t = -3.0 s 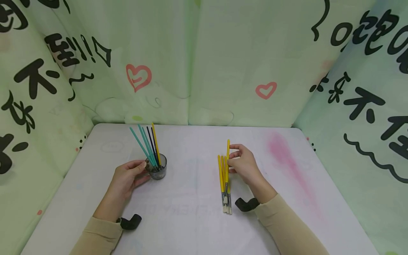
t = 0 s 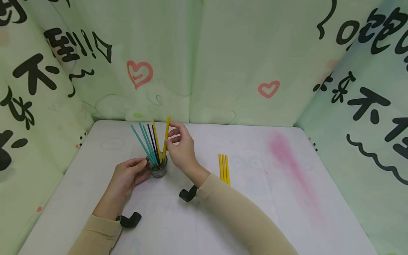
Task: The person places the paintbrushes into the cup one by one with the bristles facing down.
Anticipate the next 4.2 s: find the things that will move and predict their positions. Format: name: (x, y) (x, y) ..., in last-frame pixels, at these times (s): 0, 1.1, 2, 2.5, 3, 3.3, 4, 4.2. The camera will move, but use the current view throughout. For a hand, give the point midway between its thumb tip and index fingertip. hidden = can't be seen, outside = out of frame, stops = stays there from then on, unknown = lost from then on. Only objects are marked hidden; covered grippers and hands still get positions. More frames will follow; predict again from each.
right hand: (173, 132) (174, 141) (191, 145) (202, 149) (212, 151) (217, 152) (230, 155) (234, 157)

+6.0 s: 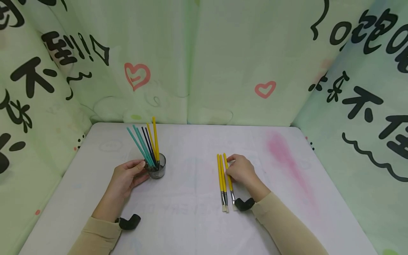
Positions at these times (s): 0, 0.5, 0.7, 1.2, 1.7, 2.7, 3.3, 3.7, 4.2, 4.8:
yellow paintbrush: (229, 182) (228, 179) (226, 176) (218, 168) (208, 163) (187, 149) (175, 142) (169, 141) (165, 144) (160, 146)
right hand: (233, 166) (230, 162) (229, 159) (224, 151) (217, 144) (198, 135) (188, 128) (182, 127) (174, 132) (168, 136)

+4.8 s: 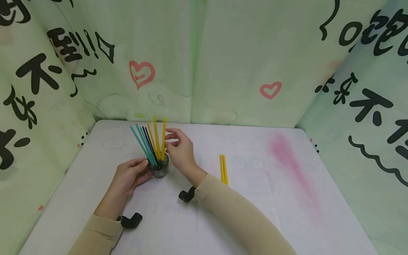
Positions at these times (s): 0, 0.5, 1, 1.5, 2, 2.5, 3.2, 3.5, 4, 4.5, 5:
yellow paintbrush: (226, 179) (226, 179) (226, 179) (226, 179) (226, 179) (226, 179) (226, 179) (226, 179) (234, 186) stops
right hand: (172, 136) (177, 144) (190, 147) (198, 151) (210, 155) (219, 157) (232, 161) (232, 165) (232, 166) (232, 165) (229, 162)

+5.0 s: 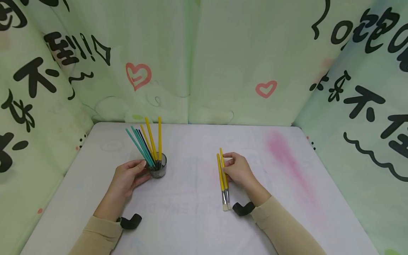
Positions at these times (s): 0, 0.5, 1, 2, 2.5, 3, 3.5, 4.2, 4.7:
yellow paintbrush: (225, 178) (221, 173) (212, 166) (189, 148) (178, 140) (171, 140) (166, 145) stops
right hand: (227, 162) (225, 155) (220, 150) (202, 134) (192, 127) (183, 127) (174, 134) (178, 139) (185, 142)

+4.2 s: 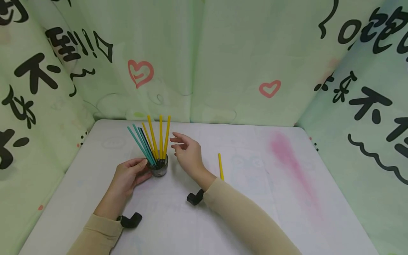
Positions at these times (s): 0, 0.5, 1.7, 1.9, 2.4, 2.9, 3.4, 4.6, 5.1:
yellow paintbrush: (222, 176) (222, 176) (222, 176) (222, 176) (222, 176) (222, 176) (231, 186) (217, 165) (203, 156)
right hand: (180, 138) (187, 141) (215, 146) (219, 148) (227, 155) (226, 164) (227, 164) (217, 143) (210, 133)

